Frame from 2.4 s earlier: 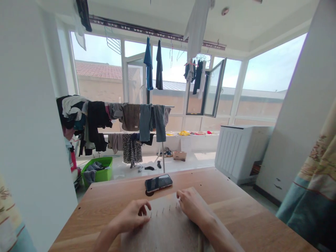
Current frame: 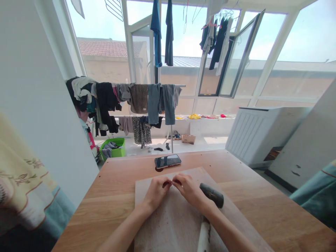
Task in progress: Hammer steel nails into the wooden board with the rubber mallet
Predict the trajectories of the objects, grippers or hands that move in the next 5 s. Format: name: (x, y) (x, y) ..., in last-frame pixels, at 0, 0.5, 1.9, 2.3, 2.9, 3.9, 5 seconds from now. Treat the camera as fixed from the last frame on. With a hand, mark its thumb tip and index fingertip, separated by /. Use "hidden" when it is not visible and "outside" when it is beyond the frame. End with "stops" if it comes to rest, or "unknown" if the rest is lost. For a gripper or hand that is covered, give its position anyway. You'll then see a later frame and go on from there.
rubber mallet: (206, 220) (206, 220) (206, 220) (206, 220) (206, 220) (252, 210) (261, 211)
wooden board: (183, 215) (183, 215) (125, 232) (197, 224) stops
steel nail: hidden hidden hidden hidden hidden (199, 179) (210, 178)
left hand: (171, 184)/(174, 187) (174, 189)/(172, 191) outside outside/(76, 250) (149, 247)/(154, 236) (199, 182)/(201, 181) (210, 183)/(213, 179)
right hand: (174, 182)/(172, 187) (172, 186)/(174, 189) outside/(183, 230) outside/(186, 234) (263, 248)/(250, 237) (221, 191)/(222, 186) (230, 184)/(224, 182)

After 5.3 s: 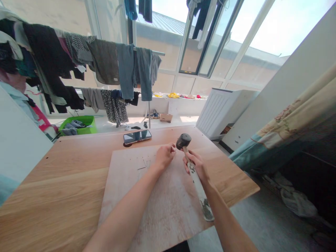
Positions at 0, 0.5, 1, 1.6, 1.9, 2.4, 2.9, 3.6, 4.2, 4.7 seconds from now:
rubber mallet: (193, 172) (194, 172) (192, 172) (191, 173) (191, 171) (191, 170) (190, 171) (189, 171) (189, 175) (187, 175)
steel nail: hidden hidden hidden hidden (162, 157) (168, 151) stops
left hand: (174, 153)/(176, 149) (174, 153)/(177, 148) (175, 154)/(177, 148) (152, 169)/(152, 168) (158, 162)/(159, 162) (168, 152)/(170, 151) (169, 151)/(171, 151) (168, 153)/(171, 149) stops
right hand: (186, 153)/(181, 152) (186, 155)/(182, 152) (186, 155)/(182, 153) (182, 157)/(180, 156) (183, 156)/(181, 154) (186, 154)/(182, 152) (183, 156)/(179, 153) (181, 155)/(177, 151) (179, 156)/(173, 155) (178, 156)/(173, 155)

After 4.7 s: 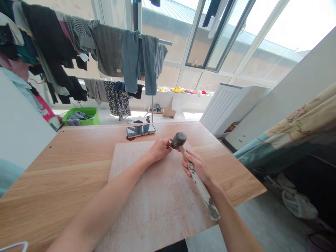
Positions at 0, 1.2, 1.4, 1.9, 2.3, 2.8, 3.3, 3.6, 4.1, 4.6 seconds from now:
rubber mallet: (193, 172) (193, 168) (192, 169) (184, 172) (186, 172) stops
left hand: (171, 149)/(175, 144) (166, 148)/(168, 147) (166, 148)/(167, 147) (165, 149)/(168, 146) (164, 150)/(169, 145) (149, 160)/(151, 154) (158, 155)/(160, 154) (156, 148)/(158, 148) (155, 150)/(158, 151) (155, 150)/(158, 153)
right hand: (184, 151)/(178, 150) (186, 151)/(181, 147) (183, 149)/(179, 147) (176, 153)/(175, 157) (176, 153)/(173, 153) (179, 152)/(176, 151) (180, 152)/(175, 150) (179, 152)/(175, 150) (177, 153)/(174, 151) (177, 154)/(173, 150)

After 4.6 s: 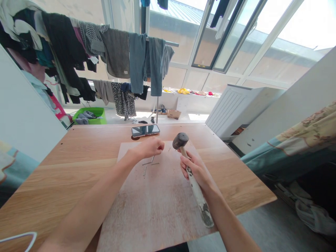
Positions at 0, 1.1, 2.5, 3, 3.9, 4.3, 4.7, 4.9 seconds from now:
rubber mallet: (191, 175) (182, 176) (182, 175) (182, 174) (175, 175) (174, 177) (176, 174) (177, 174)
left hand: (158, 151)/(161, 153) (164, 151)/(165, 147) (152, 159)/(155, 157) (153, 149)/(155, 148) (156, 150)/(158, 148) (154, 150)/(158, 148) (154, 159)/(153, 157) (154, 165)/(158, 166)
right hand: (180, 155)/(177, 151) (172, 158)/(169, 152) (173, 157)/(170, 153) (173, 157)/(171, 152) (166, 154)/(163, 154) (163, 157)/(160, 156) (167, 155)/(163, 153) (169, 153)/(166, 153)

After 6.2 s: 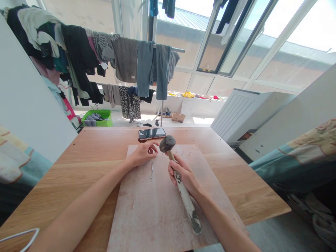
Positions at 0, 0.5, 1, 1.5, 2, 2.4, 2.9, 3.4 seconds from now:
rubber mallet: (179, 180) (174, 183) (178, 182) (178, 181) (170, 173) (167, 178) (165, 180) (175, 173)
steel nail: (152, 166) (152, 166) (152, 166) (151, 148) (151, 150) (151, 151) (149, 151) (149, 153)
left hand: (156, 154)/(159, 147) (153, 156)/(158, 152) (149, 170)/(152, 168) (151, 150)/(152, 147) (151, 154)/(152, 153) (151, 154)/(153, 151) (150, 154)/(152, 149) (155, 182)/(157, 184)
right hand: (170, 161)/(165, 158) (164, 165)/(159, 161) (169, 162)/(165, 159) (170, 161)/(167, 157) (163, 153)/(162, 152) (159, 157)/(156, 155) (156, 160)/(153, 158) (169, 154)/(165, 152)

